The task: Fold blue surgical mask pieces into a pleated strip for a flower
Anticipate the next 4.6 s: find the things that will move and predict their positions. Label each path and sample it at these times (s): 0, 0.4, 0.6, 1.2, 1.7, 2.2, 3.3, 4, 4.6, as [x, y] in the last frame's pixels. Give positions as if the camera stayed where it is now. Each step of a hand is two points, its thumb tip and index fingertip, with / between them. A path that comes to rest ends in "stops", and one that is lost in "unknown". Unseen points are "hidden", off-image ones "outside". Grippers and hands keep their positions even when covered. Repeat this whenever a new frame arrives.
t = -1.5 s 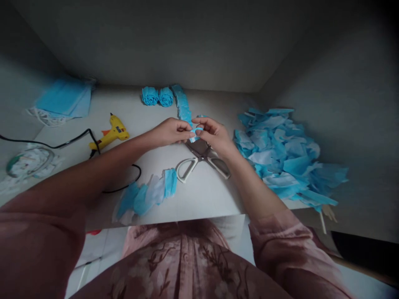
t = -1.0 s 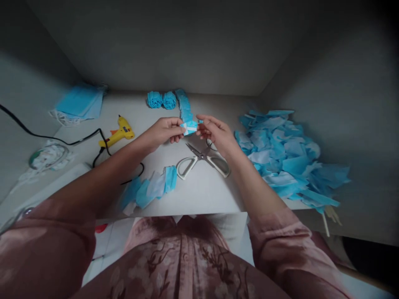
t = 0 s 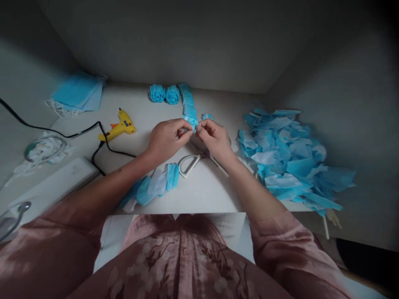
left hand: [189, 132]/[189, 133] [187, 134]/[187, 132] [186, 135]/[187, 134] [186, 135]/[187, 134] [185, 135]/[187, 135] [187, 129]/[182, 132] [186, 132]/[180, 134] [186, 133]/[189, 132] [186, 134]/[188, 135]
right hand: [195, 126]/[198, 132] [193, 130]/[195, 135] [192, 132]/[194, 136] [192, 132]/[194, 136] [192, 132]/[195, 136] [192, 130]/[194, 136] [188, 135]/[194, 137] [192, 132]/[197, 136] [192, 135]/[195, 138]

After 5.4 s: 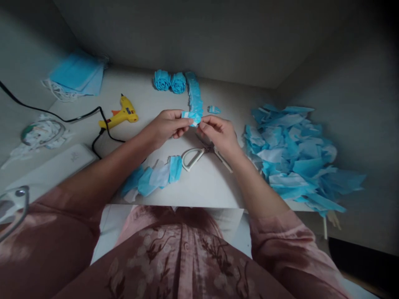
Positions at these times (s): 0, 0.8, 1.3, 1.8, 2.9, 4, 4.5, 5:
small folded blue mask piece: [192, 118] [192, 119] [197, 116] [198, 119] [199, 118] [198, 116] [191, 119] [190, 130]
left hand: [197, 122]/[187, 125] [196, 124]/[187, 128] [189, 111]/[184, 115] [193, 123]/[194, 123] [187, 118]/[188, 121] [24, 124]/[27, 111] [170, 123]/[175, 122] [184, 124]/[183, 128]
right hand: [199, 123]/[199, 127] [199, 123]/[199, 129] [201, 119]/[205, 127] [198, 121]/[201, 128] [202, 119]/[205, 126] [203, 119]/[207, 124] [195, 126]/[197, 129] [197, 123]/[192, 126]

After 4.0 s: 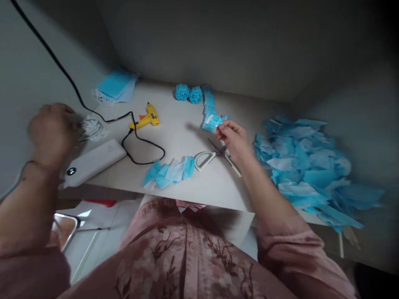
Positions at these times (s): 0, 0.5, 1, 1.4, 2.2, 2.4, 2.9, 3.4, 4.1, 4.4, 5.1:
small folded blue mask piece: [213, 123] [207, 125] [205, 134] [208, 133] [207, 132] [206, 133] [205, 135] [206, 136] [206, 133] [210, 128] [217, 124]
left hand: [83, 121]/[85, 112] [190, 126]/[193, 126] [201, 128]/[200, 132] [201, 125]/[202, 129] [204, 131]/[201, 130] [203, 130]/[203, 131] [201, 133]/[202, 133] [202, 134]/[203, 133] [198, 132]/[200, 133] [191, 124]/[191, 125] [67, 116]/[73, 118]
right hand: [217, 125]/[221, 130] [210, 131]/[211, 133] [212, 128]/[208, 131] [212, 130]/[211, 133] [210, 131]/[207, 132] [210, 132]/[207, 132] [209, 135]/[204, 136] [209, 134]/[204, 136] [210, 133]/[207, 134] [215, 128]/[214, 128] [221, 123]/[222, 124]

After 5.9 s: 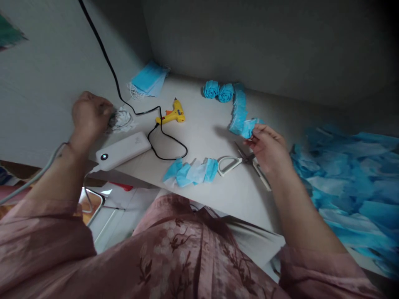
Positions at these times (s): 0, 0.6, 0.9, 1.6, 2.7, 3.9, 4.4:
small folded blue mask piece: [249, 128] [237, 136] [238, 138] [236, 134] stops
left hand: [113, 109]/[117, 106] [226, 129]/[227, 127] [235, 132]/[233, 135] [233, 129]/[229, 132] [229, 129]/[227, 131] stops
right hand: [252, 129]/[252, 130] [242, 135]/[239, 136] [241, 137]/[237, 137] [244, 137]/[242, 141] [244, 135]/[243, 139] [247, 137]/[234, 132] [246, 137]/[233, 133]

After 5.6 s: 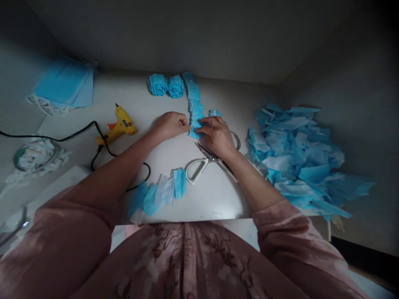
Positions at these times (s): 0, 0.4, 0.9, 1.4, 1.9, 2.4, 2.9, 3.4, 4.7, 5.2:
small folded blue mask piece: [215, 113] [215, 113] [215, 113] [215, 112] [205, 129] [193, 135] [194, 147] [193, 145] [194, 138] [194, 134]
left hand: [188, 128]/[185, 129] [186, 130]/[185, 131] [184, 122]/[186, 127] [186, 124]/[186, 126] [198, 123]/[195, 129] [187, 135]/[184, 137] [191, 146]/[187, 147] [190, 143]/[185, 146] [187, 142]/[182, 143] [185, 138]/[183, 134]
right hand: [207, 133]/[194, 133] [217, 129]/[206, 126] [233, 115]/[226, 107] [223, 113]/[219, 112] [212, 128]/[210, 126] [203, 131]/[197, 127] [195, 145]/[198, 148] [196, 144]/[194, 136] [198, 141]/[201, 146] [199, 141]/[201, 146]

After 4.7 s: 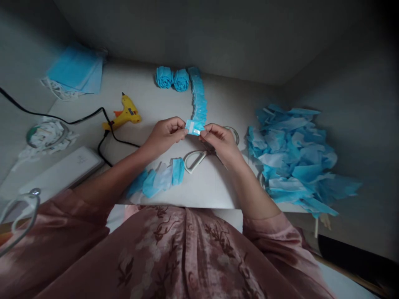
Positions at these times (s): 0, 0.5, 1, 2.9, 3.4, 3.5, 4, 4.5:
small folded blue mask piece: [195, 128] [195, 125] [195, 123] [203, 119] [202, 120] [201, 120] [195, 124] [195, 125]
left hand: [188, 132]/[184, 133] [187, 128]/[185, 124] [191, 133]/[192, 135] [41, 124]/[44, 130] unknown
right hand: [199, 131]/[201, 137] [199, 131]/[201, 137] [200, 131]/[201, 136] [208, 125]/[208, 130] [206, 126]/[206, 130] [206, 126]/[206, 131] [202, 130]/[201, 136] [200, 131]/[199, 137]

